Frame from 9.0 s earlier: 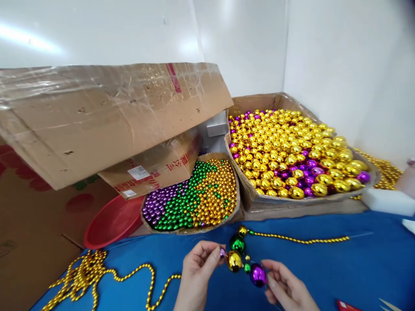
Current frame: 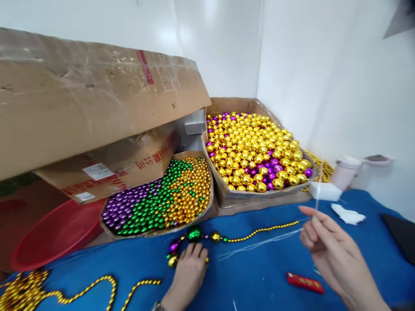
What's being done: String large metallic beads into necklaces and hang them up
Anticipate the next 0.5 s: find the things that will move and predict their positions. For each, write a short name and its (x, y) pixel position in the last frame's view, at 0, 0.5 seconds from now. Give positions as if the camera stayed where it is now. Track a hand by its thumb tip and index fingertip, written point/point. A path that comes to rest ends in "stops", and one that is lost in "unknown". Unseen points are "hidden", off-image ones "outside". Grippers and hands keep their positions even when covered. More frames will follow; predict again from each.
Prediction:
left hand: (203, 262)/(210, 256) (199, 267)/(199, 250)

